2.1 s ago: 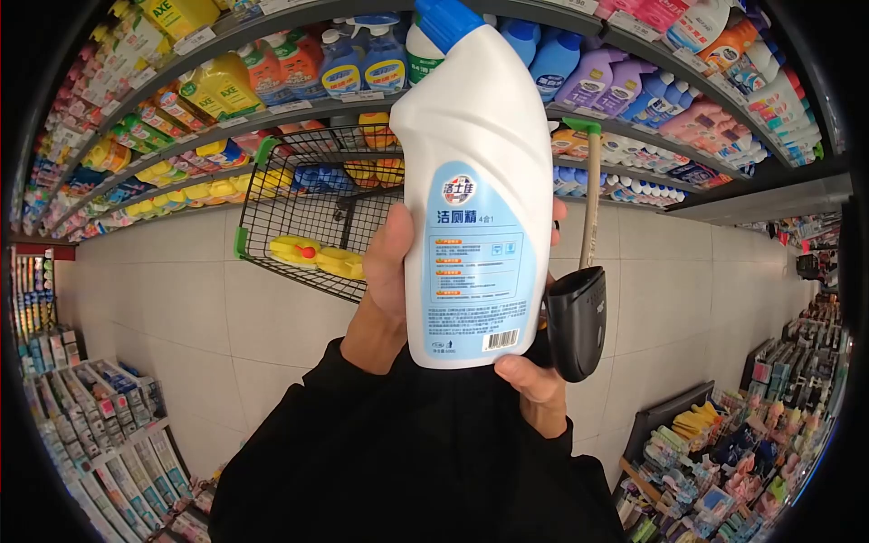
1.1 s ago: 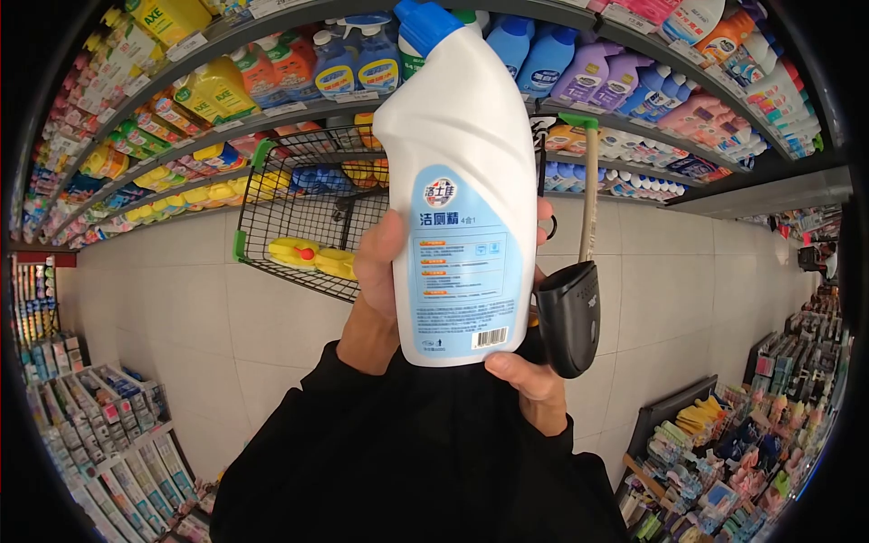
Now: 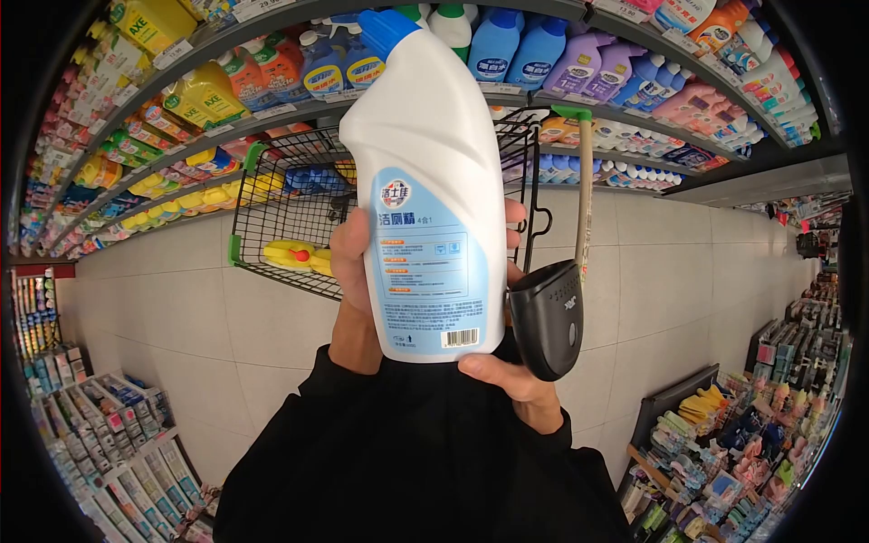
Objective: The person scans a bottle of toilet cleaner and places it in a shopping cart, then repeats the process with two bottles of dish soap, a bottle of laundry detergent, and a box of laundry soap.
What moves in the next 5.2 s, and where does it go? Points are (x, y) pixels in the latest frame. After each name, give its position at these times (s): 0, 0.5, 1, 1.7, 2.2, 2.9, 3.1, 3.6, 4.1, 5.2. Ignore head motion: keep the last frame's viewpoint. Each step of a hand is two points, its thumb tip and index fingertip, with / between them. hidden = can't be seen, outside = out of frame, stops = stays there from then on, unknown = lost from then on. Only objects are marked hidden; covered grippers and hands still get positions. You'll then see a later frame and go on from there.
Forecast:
white toilet cleaner bottle with blue cap: (426, 193) (429, 188) (419, 186) (418, 185) (425, 183) (427, 154) (399, 161) (426, 65) outside outside
black handheld barcode scanner: (546, 316) (542, 305) (533, 301) (532, 295) (539, 294) (527, 302) (458, 309) (555, 215) (652, 342) (639, 341)
left hand: (329, 202)/(481, 173) (338, 208)/(474, 174) (328, 208)/(459, 168) (325, 204)/(454, 162) (342, 201)/(454, 165) (445, 198)/(404, 138) (439, 177)/(412, 134) (483, 85)/(443, 34) outside outside
right hand: (457, 363)/(492, 263) (460, 354)/(487, 254) (453, 352)/(478, 252) (453, 345)/(479, 251) (459, 341)/(487, 247) (450, 302)/(496, 236) (441, 281)/(452, 239) (507, 216)/(531, 176) (635, 317)/(647, 305) (627, 316)/(629, 311)

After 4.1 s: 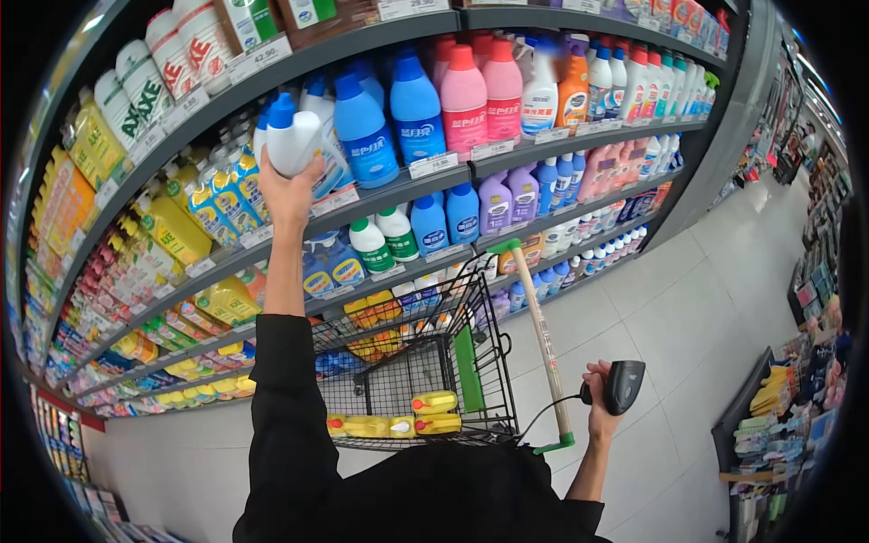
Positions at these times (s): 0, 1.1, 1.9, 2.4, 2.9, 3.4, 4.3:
white toilet cleaner bottle with blue cap: (293, 143) (336, 145) (335, 155) stops
black handheld barcode scanner: (621, 387) (618, 392) (624, 387) (579, 407) (560, 368) (551, 365) (545, 389)
black wire shopping cart with green trim: (413, 361) (413, 361) (413, 361) (430, 353) (410, 377) (388, 382) (361, 426)
left hand: (323, 159)/(297, 137) (340, 148)/(312, 112) (379, 99)/(363, 59) (414, 227)/(413, 203) (325, 430)/(315, 425) (327, 428)/(327, 431) (321, 477)/(321, 476)
right hand: (594, 376)/(602, 363) (597, 379)/(598, 374) (603, 377)/(607, 373) (573, 423)/(584, 417) (543, 380)/(562, 367) (538, 380)/(540, 384) (525, 405)/(537, 400)

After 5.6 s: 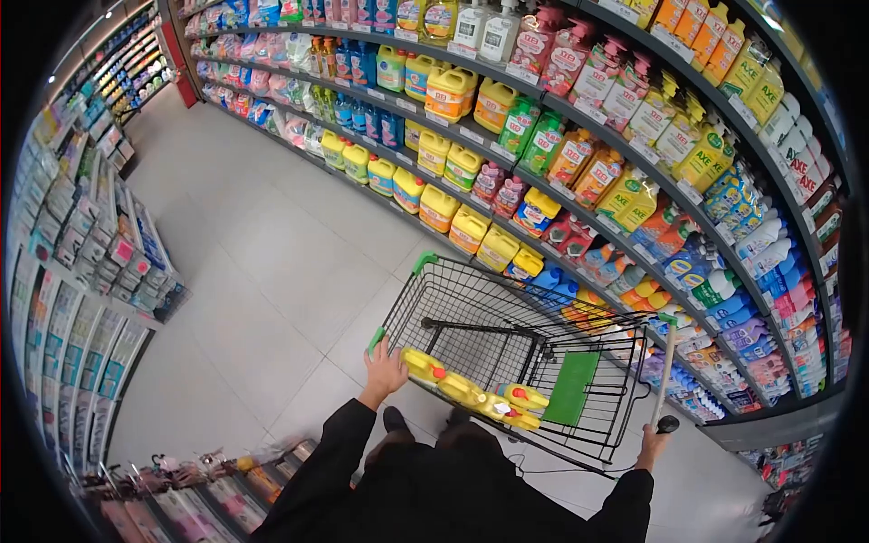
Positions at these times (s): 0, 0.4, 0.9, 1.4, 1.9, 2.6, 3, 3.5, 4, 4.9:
black handheld barcode scanner: (667, 425) (649, 398) (629, 355) (599, 346) (562, 321) (394, 161) (347, 177) (358, 202) stops
black wire shopping cart with green trim: (516, 361) (493, 339) (477, 301) (454, 275) (430, 269) (417, 195) stops
yellow jug with green-white label and red cap: (422, 365) (422, 365) (422, 365) (422, 365) (338, 211) (353, 103) (354, 64) (364, 46) (368, 36) (368, 37)
left hand: (405, 365)/(396, 349) (375, 337)/(374, 321) (361, 285)/(365, 275) (345, 238)/(350, 237) (335, 237)/(341, 233) (343, 64)/(345, 73) (353, 64)/(354, 59) (368, 60)/(367, 53) (380, 61)/(383, 52) (378, 62)/(382, 57)
right hand: (646, 426)/(662, 428) (631, 402)/(636, 403) (608, 358)/(613, 361) (576, 344)/(592, 353) (536, 318)/(553, 327) (376, 164)/(389, 169) (328, 179)/(340, 184) (346, 204)/(358, 201) (348, 205)/(362, 202) (350, 209)/(367, 202)

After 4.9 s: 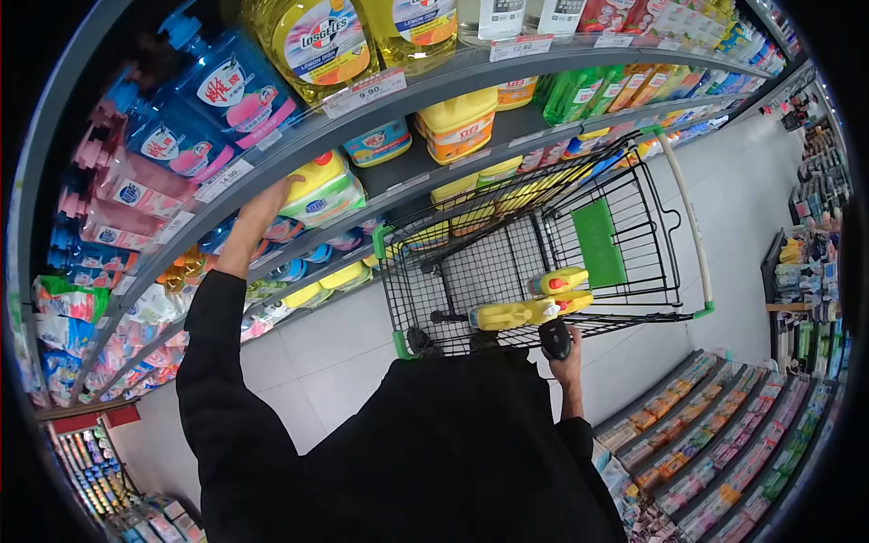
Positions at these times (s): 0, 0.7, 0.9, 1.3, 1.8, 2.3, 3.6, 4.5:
black handheld barcode scanner: (555, 339) (361, 249) (353, 230) (353, 221) (348, 219) (348, 222) (607, 341) (629, 296)
left hand: (300, 186)/(286, 172) (284, 184)/(284, 181) (283, 186)/(284, 183) (275, 183)/(275, 185) (277, 180)/(278, 183) (283, 178)/(286, 178) (319, 189)/(302, 165) (505, 320)/(495, 315)
right hand: (546, 348)/(564, 328) (385, 261)/(366, 233) (375, 246)/(360, 215) (374, 234)/(359, 207) (368, 229)/(364, 213) (370, 228)/(353, 210) (594, 352)/(594, 351) (619, 312)/(620, 313)

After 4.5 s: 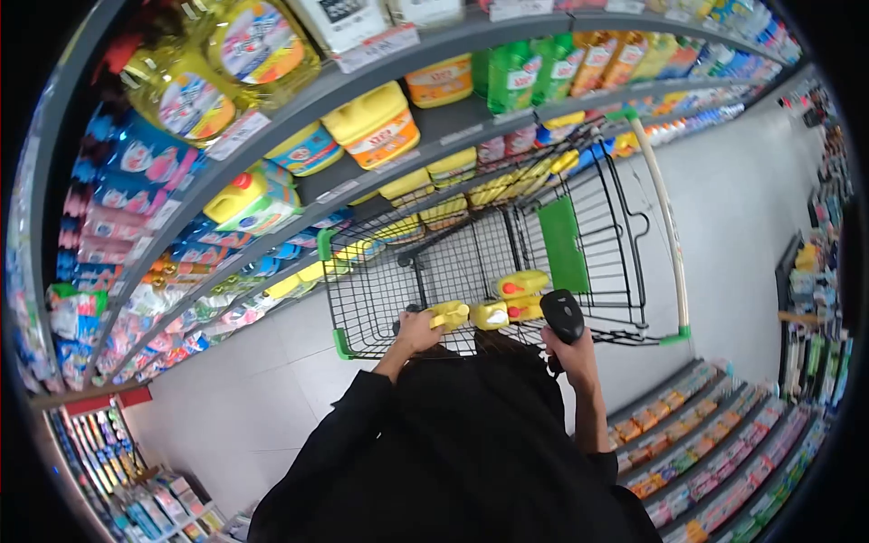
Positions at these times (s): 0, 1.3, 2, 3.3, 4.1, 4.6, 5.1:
black handheld barcode scanner: (562, 318) hidden hidden (592, 338) (593, 333) (586, 321) (582, 314)
yellow dish soap jug with blue lime label: (445, 316) (413, 296) (413, 295) (453, 97) (460, 93) (452, 94) (452, 94)
yellow jug with blue label and red cap: (521, 284) (521, 284) (521, 284) (521, 284) (521, 284) (534, 284) (531, 255)
left hand: (441, 326)/(434, 319) (353, 253)/(359, 246) (344, 249)/(350, 256) (463, 113)/(448, 88) (458, 94)/(466, 60) (537, 297)/(545, 278) (539, 265)/(533, 246)
right hand: (545, 335)/(549, 336) (460, 308)/(439, 306) (456, 304)/(431, 301) (592, 332)/(583, 336) (592, 330)/(583, 330) (574, 322)/(569, 319) (570, 319)/(565, 314)

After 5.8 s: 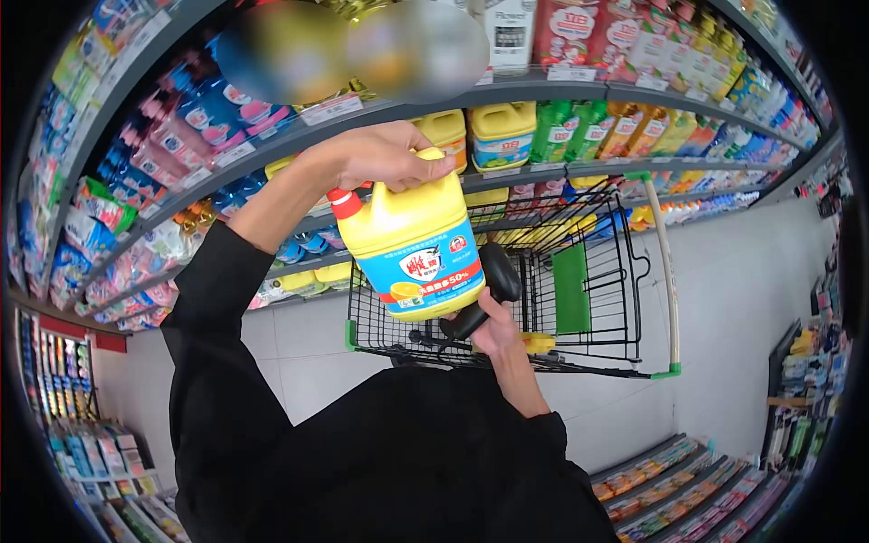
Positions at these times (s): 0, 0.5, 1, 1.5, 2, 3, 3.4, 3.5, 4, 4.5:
black handheld barcode scanner: (494, 282) (480, 288) (528, 323) (539, 342) (574, 347) (598, 357) (588, 337) (573, 360) (527, 423) (465, 489)
yellow jug with blue label and red cap: (413, 244) (391, 212) (373, 164) (371, 164) (363, 164) stops
yellow bottle with white pump: (489, 343) (489, 343) (489, 343) (489, 343) (489, 343) (507, 347) (517, 330) (515, 349) (455, 444) (438, 433)
left hand: (457, 166)/(426, 184) (397, 224)/(384, 200) (384, 170)/(372, 150) (378, 141)/(370, 121) (424, 280)/(426, 265) (516, 348)/(524, 336) (530, 356)/(540, 342) (524, 406)/(540, 388) (434, 496)/(424, 480) (448, 500)/(418, 469)
right hand: (489, 286)/(466, 267) (467, 289)/(459, 274) (523, 318)/(512, 305) (533, 335)/(526, 322) (556, 348)/(558, 348) (584, 359)/(586, 358) (583, 338)/(565, 332) (548, 336)/(522, 327) (465, 385)/(432, 386) (466, 455)/(440, 447)

